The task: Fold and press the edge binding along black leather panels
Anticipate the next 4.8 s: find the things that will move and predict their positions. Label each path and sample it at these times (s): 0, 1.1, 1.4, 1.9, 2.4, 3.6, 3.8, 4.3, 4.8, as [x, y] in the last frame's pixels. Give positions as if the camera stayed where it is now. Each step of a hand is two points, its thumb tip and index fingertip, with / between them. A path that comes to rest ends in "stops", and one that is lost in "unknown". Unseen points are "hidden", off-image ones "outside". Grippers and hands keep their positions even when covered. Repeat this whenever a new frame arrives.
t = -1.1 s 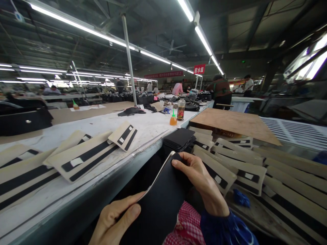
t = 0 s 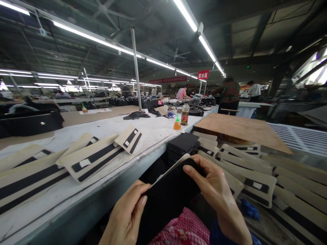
black leather panel with beige backing: [166, 194] [172, 201] [165, 199] [164, 196] [161, 196] [174, 210] [175, 217] stops
left hand: [145, 194]/[154, 187] [156, 192]/[163, 186] [143, 194]/[147, 188] [143, 194]/[144, 186] [147, 190]/[148, 179] [158, 206]/[164, 192] [160, 201]/[169, 191] [163, 198]/[169, 187] [165, 193]/[169, 188]
right hand: [184, 164]/[187, 173] [182, 178]/[180, 186] [181, 180]/[185, 183] [183, 176]/[177, 173] [174, 180]/[173, 187] [179, 182]/[186, 192] [173, 192]/[180, 203] [176, 189]/[181, 202] [175, 189]/[179, 204]

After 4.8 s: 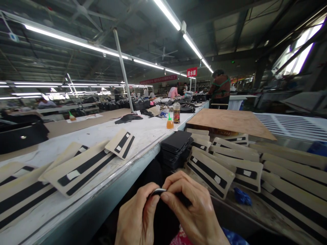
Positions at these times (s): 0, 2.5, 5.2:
black leather panel with beige backing: [163, 218] [153, 205] hidden
left hand: [154, 195]/[158, 190] [129, 203]/[133, 201] [145, 188]/[152, 192]
right hand: [163, 190]/[167, 204] [167, 185]/[166, 183] [172, 147]/[173, 143]

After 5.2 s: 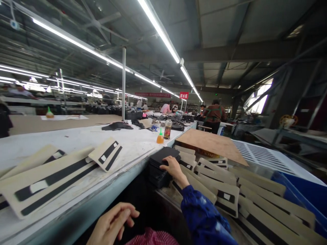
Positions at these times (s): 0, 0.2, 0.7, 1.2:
black leather panel: [165, 156] [168, 153] [133, 213] [148, 208]
left hand: [130, 207]/[135, 213] [137, 196]/[141, 192] [132, 198]/[137, 198] [107, 150]/[103, 149]
right hand: [161, 162]/[162, 159] [163, 158]/[164, 156] [140, 200]/[140, 184] [161, 191]/[157, 196]

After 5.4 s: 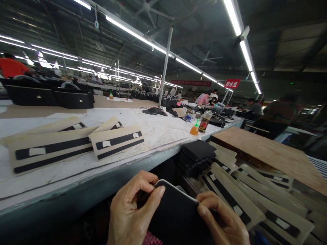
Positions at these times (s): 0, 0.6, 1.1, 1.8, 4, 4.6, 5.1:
black leather panel: [174, 218] [175, 219] [177, 217] [174, 198] [180, 224] [193, 229] [199, 231]
beige panel with black strips: [176, 190] [178, 191] [178, 191] [175, 184] [176, 196] [184, 204] [186, 207]
left hand: [160, 185]/[153, 203] [160, 184]/[159, 199] [158, 183]/[152, 187] [162, 181]/[166, 178] unknown
right hand: [199, 204]/[200, 218] [199, 202]/[201, 219] [199, 202]/[202, 218] [200, 193]/[194, 195] [202, 193]/[209, 203] [205, 198]/[210, 206] [205, 196]/[209, 205]

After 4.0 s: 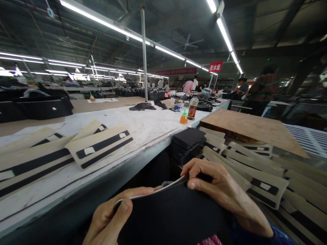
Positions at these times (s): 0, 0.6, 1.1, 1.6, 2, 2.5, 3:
black leather panel: [166, 216] [175, 219] [181, 219] [174, 212] [172, 202] [183, 203] hidden
beige panel with black strips: [161, 190] [166, 196] [168, 199] [166, 188] [169, 178] [173, 181] [167, 207]
right hand: [185, 181]/[194, 188] [185, 187]/[193, 192] [184, 184]/[193, 190] [182, 178]/[194, 184] [180, 175]/[187, 180] [178, 182]/[178, 189] [215, 169]/[190, 184]

